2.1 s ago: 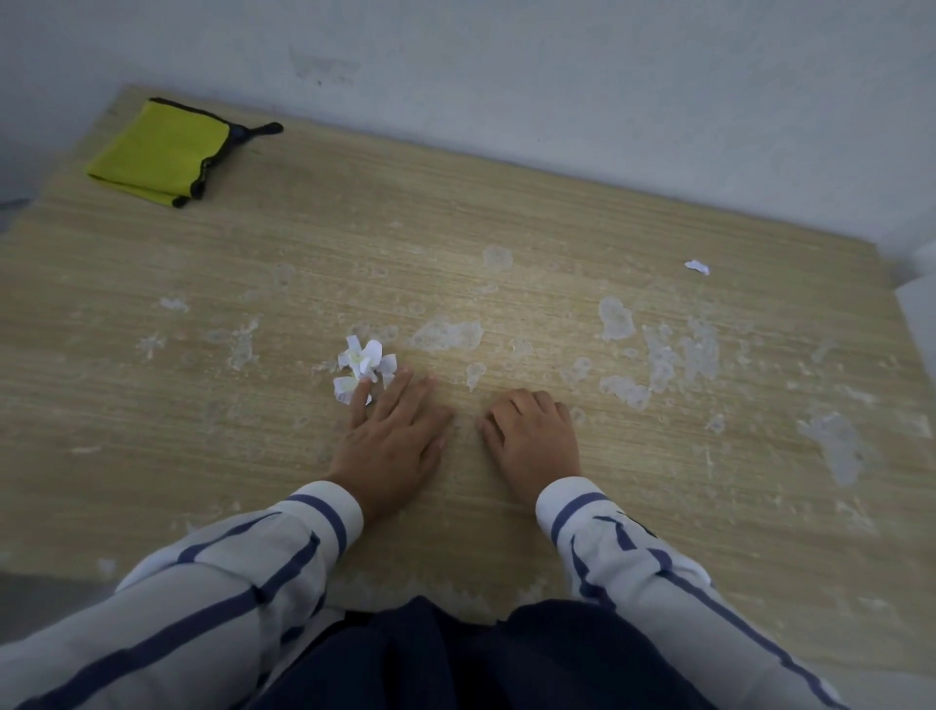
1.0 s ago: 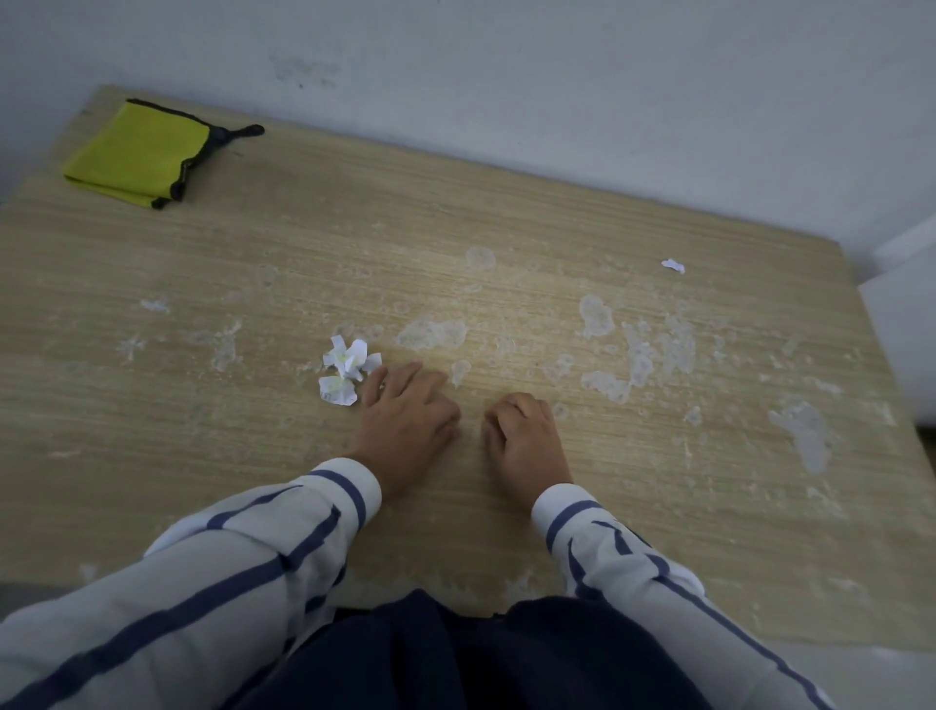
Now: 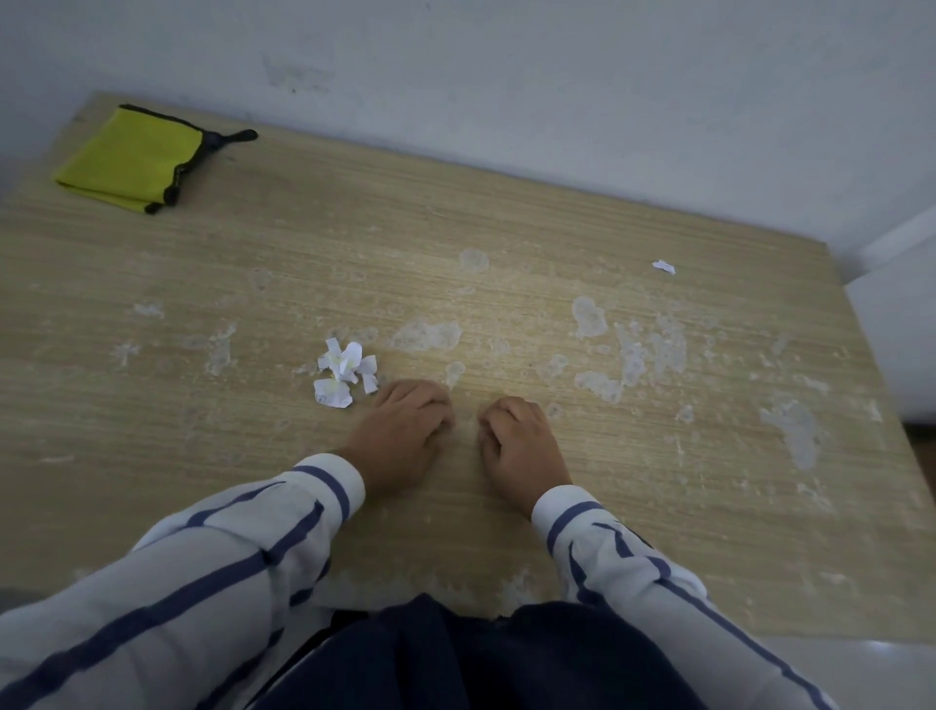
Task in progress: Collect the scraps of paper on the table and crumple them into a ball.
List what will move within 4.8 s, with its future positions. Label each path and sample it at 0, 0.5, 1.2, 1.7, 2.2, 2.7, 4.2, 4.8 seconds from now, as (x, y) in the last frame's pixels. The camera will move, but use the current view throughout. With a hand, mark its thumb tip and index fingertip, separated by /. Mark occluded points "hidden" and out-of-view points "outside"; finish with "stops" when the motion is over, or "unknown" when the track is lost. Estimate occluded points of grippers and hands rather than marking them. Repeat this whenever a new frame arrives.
left hand: (442, 428)/(445, 424) (450, 418)/(448, 416) (445, 418)/(440, 421) (444, 408)/(435, 403) (408, 429)/(413, 407) stops
right hand: (486, 428)/(487, 427) (484, 426)/(485, 429) (492, 437)/(491, 433) (489, 433)/(488, 426) (445, 424)/(465, 431) (450, 421)/(465, 429) (477, 403)/(468, 400) (479, 411)/(468, 417)

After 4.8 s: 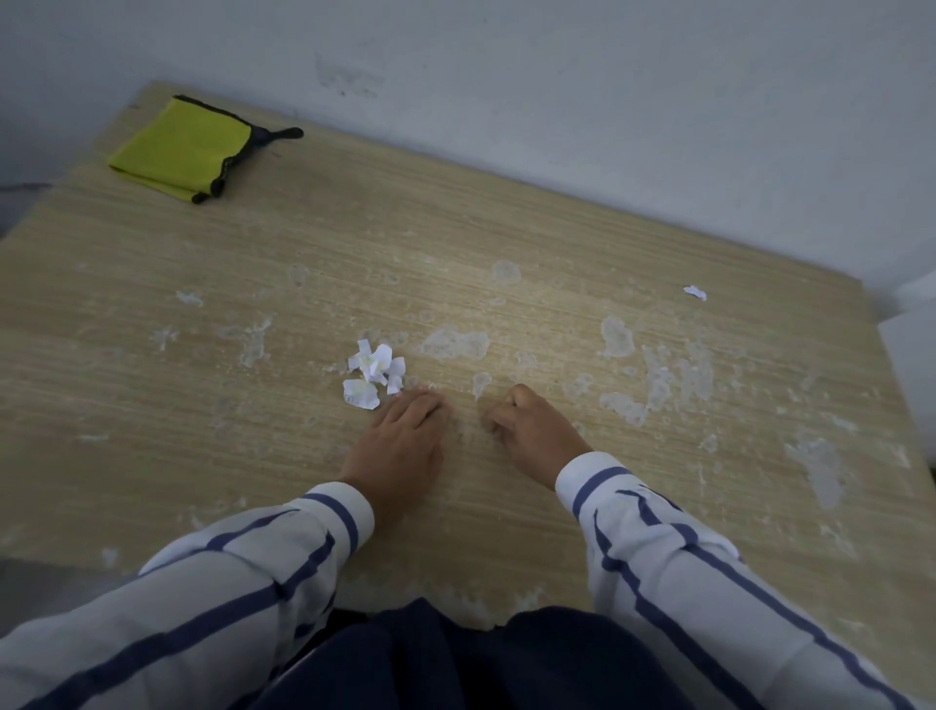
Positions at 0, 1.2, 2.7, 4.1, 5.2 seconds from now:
left hand: (433, 438)/(439, 414) (413, 407)/(414, 381) (614, 361)/(589, 319) (359, 339)/(370, 345) (523, 362)/(498, 326)
right hand: (503, 423)/(491, 428) (442, 394)/(437, 374) (680, 295)/(669, 300) (457, 340)/(449, 337) (590, 317)/(588, 325)

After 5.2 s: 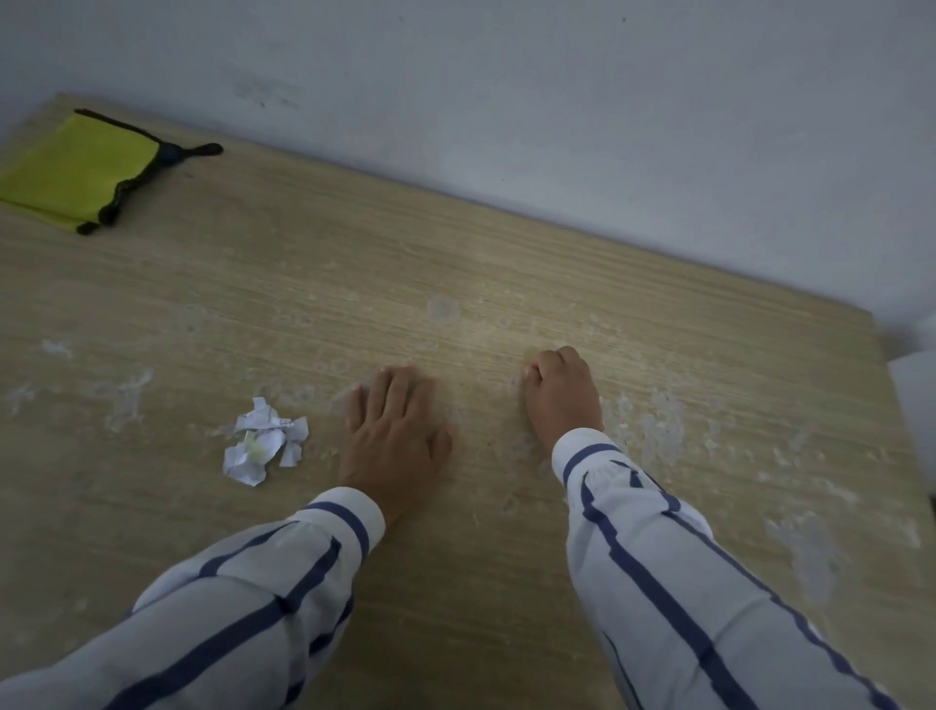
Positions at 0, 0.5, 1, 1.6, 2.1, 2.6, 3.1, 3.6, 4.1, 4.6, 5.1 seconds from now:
left hand: (447, 424)/(426, 376) (445, 421)/(427, 374) (358, 427)/(367, 371) (219, 465)/(226, 405) (243, 459)/(223, 402) (231, 474)/(229, 404) (235, 466)/(242, 414) (231, 466)/(253, 456) (248, 452)/(252, 470) (259, 455)/(265, 467) (251, 451)/(246, 431)
right hand: (536, 366)/(536, 372) (561, 355)/(548, 367) (430, 389)/(428, 410) (280, 419)/(287, 433) (267, 443)/(276, 440) (295, 435)/(285, 424) (286, 448)/(281, 424) (285, 417)/(282, 399) (285, 431)/(284, 429) (276, 444)/(273, 450) (275, 423)/(279, 429)

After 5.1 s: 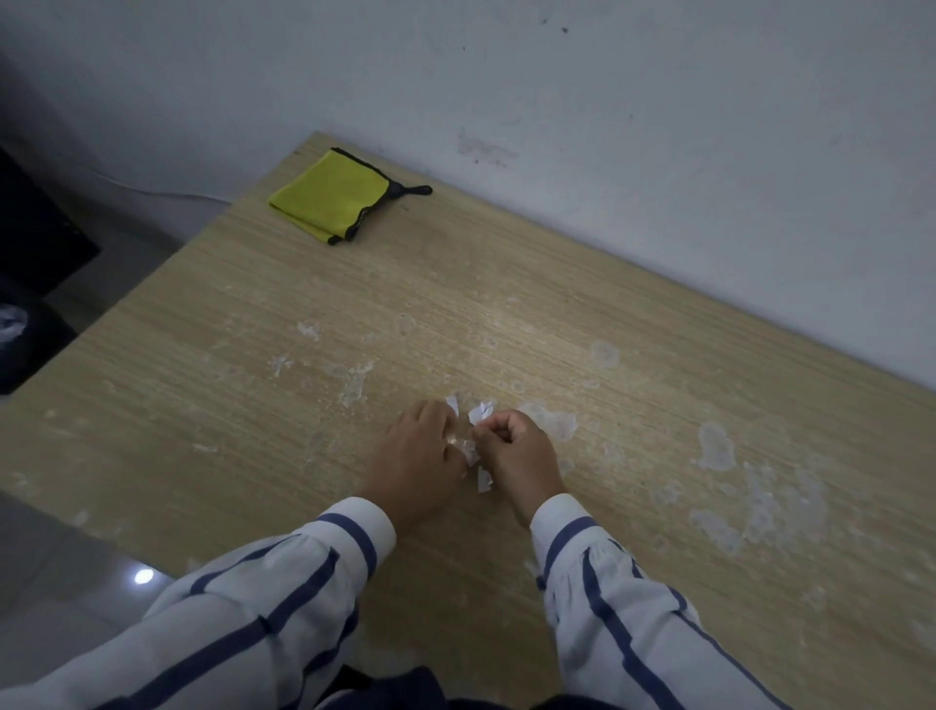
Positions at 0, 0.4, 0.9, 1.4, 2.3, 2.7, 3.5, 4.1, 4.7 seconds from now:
left hand: (457, 445)/(455, 426) (473, 437)/(477, 431) (472, 424)/(469, 430) (439, 455)/(442, 464) (464, 503)/(457, 491) (458, 541)/(442, 537) (452, 424)/(450, 431) (428, 422)/(440, 402) (439, 400)/(469, 409)
right hand: (477, 425)/(477, 431) (474, 432)/(478, 419) (503, 437)/(490, 419) (482, 452)/(476, 456) (461, 475)/(481, 415) (457, 453)/(469, 410) (448, 440)/(464, 390) (462, 434)/(452, 424) (450, 404)/(435, 408)

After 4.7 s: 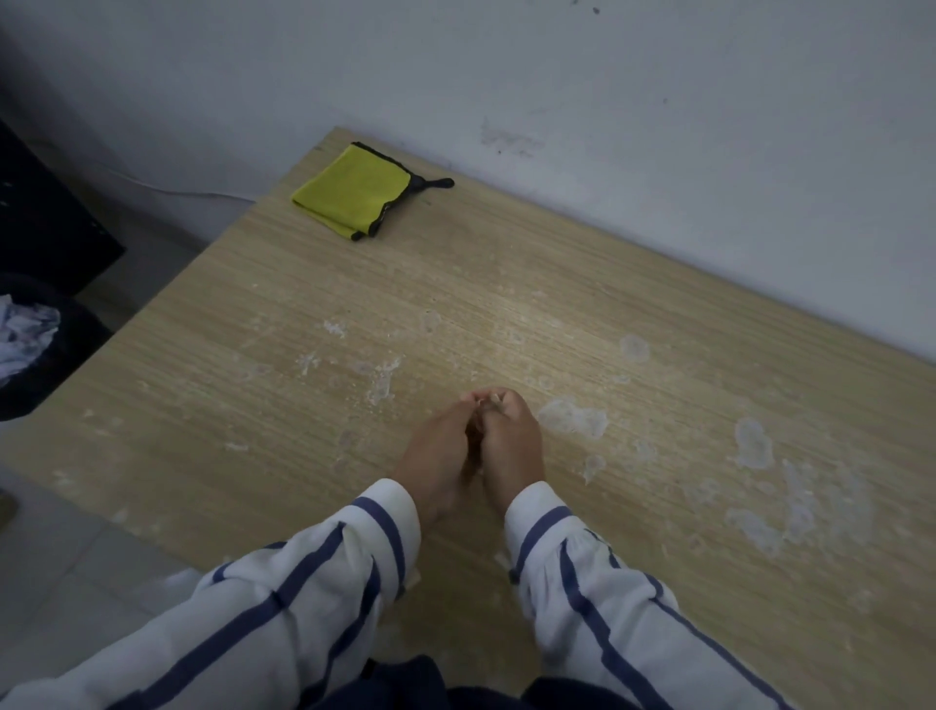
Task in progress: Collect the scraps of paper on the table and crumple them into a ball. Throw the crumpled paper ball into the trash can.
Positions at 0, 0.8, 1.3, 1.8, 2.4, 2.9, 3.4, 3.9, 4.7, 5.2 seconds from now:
bunch of white paper scraps: hidden hidden (499, 466) (534, 443) hidden hidden outside outside (788, 703) outside
left hand: (469, 398)/(499, 407) (501, 412)/(533, 429) (489, 438)/(492, 406) (525, 447)/(543, 440) (767, 584)/(792, 581) outside outside outside outside outside
right hand: (481, 401)/(465, 405) (496, 426)/(490, 433) (514, 463)/(511, 463) (539, 443)/(536, 456) (786, 561)/(757, 553) outside outside outside outside outside

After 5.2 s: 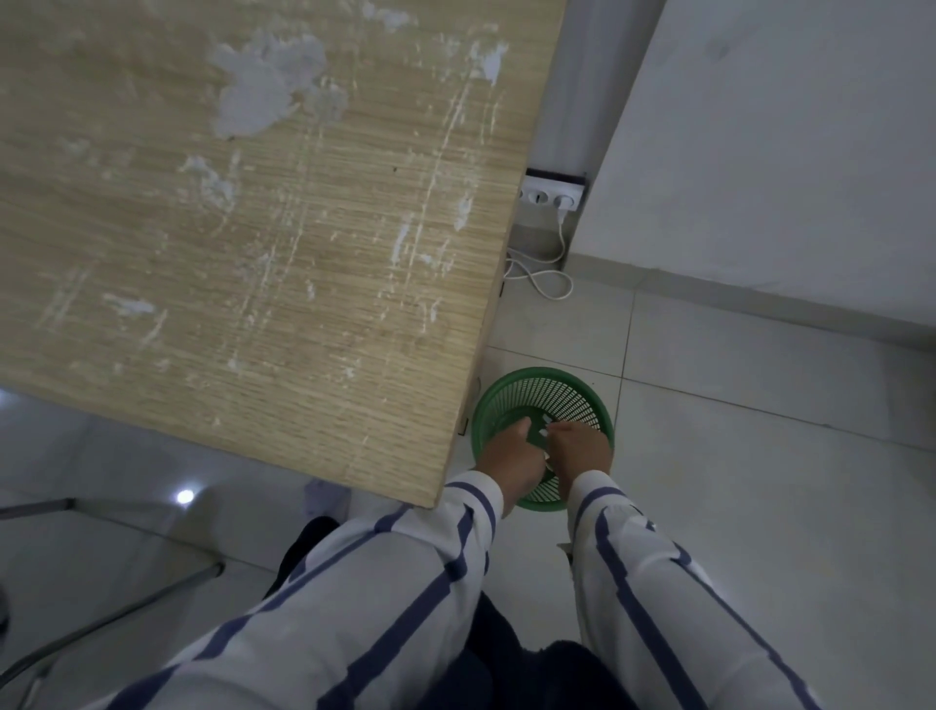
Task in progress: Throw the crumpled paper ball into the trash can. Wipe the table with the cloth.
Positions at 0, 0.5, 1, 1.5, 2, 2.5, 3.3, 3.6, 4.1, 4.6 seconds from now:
left hand: (533, 452)/(527, 413) (564, 436)/(563, 409) (481, 62)/outside outside outside outside outside outside outside outside
right hand: (557, 434)/(549, 428) (587, 405)/(569, 406) outside/(449, 0) outside outside outside outside outside outside outside

